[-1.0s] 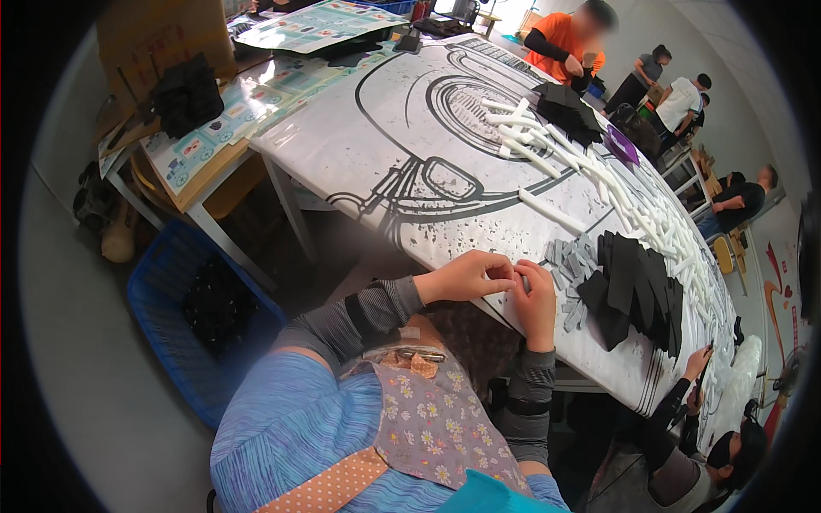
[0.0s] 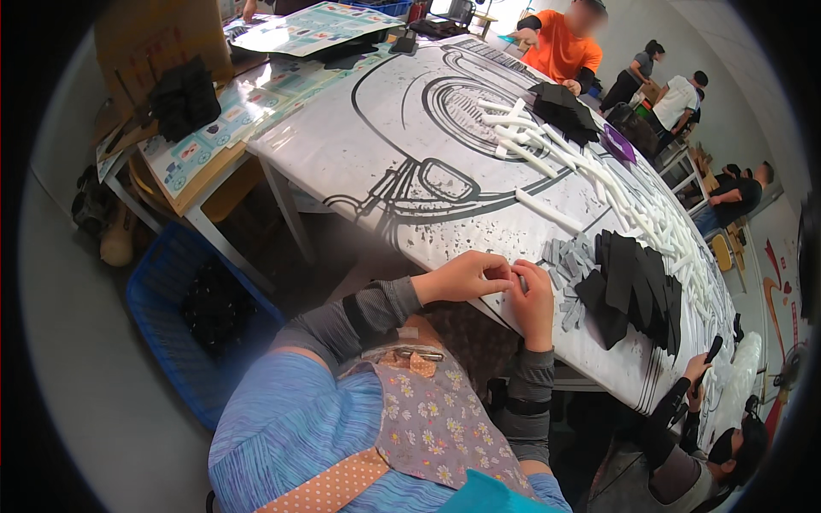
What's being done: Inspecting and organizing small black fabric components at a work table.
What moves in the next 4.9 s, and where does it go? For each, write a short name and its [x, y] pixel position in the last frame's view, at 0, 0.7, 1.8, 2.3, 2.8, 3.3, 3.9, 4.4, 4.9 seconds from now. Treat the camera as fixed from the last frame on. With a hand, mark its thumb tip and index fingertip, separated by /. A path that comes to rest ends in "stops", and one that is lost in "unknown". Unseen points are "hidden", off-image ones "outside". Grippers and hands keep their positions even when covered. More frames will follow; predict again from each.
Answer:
left hand: [506, 288]/[504, 282] [501, 288]/[498, 284] [502, 291]/[497, 285] [505, 291]/[499, 285] [505, 292]/[499, 286] [503, 292]/[498, 285] [503, 292]/[498, 285] [486, 287]/[483, 281] [485, 284]/[482, 278]

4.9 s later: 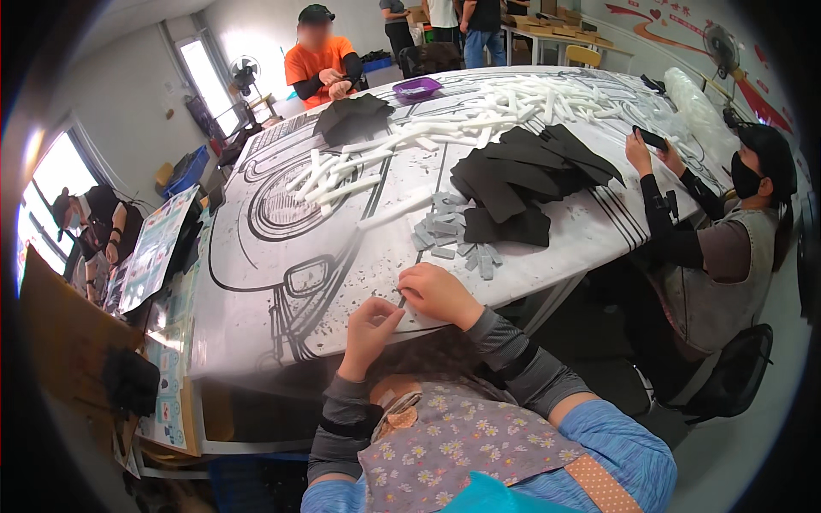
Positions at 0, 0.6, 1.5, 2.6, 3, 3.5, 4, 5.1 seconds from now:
left hand: [399, 314]/[394, 312] [395, 310]/[395, 312] [412, 308]/[405, 309] [413, 308]/[412, 298] stops

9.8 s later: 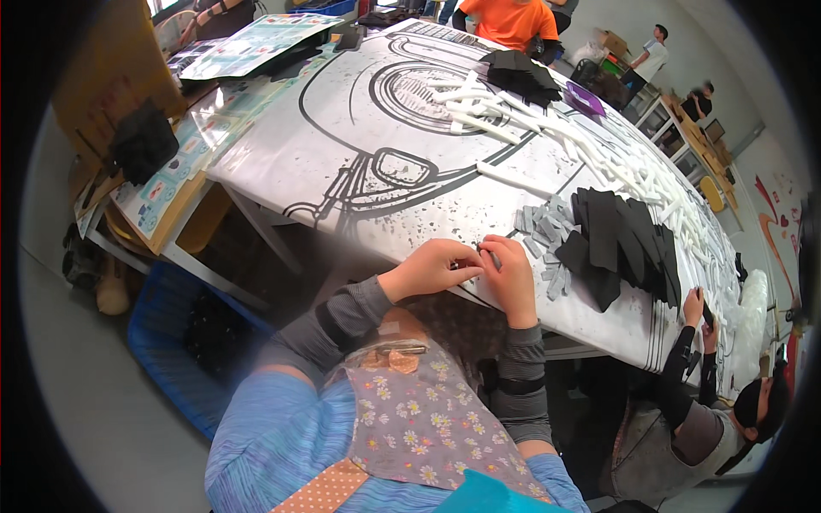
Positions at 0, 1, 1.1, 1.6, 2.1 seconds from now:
left hand: [478, 275]/[478, 267] [475, 275]/[476, 269] [473, 275]/[475, 269] [473, 279]/[475, 273] [458, 276]/[466, 256]
right hand: [484, 253]/[485, 247] [498, 239]/[510, 212] [528, 210]/[557, 173] [551, 113]/[584, 84] [432, 246]/[434, 240]

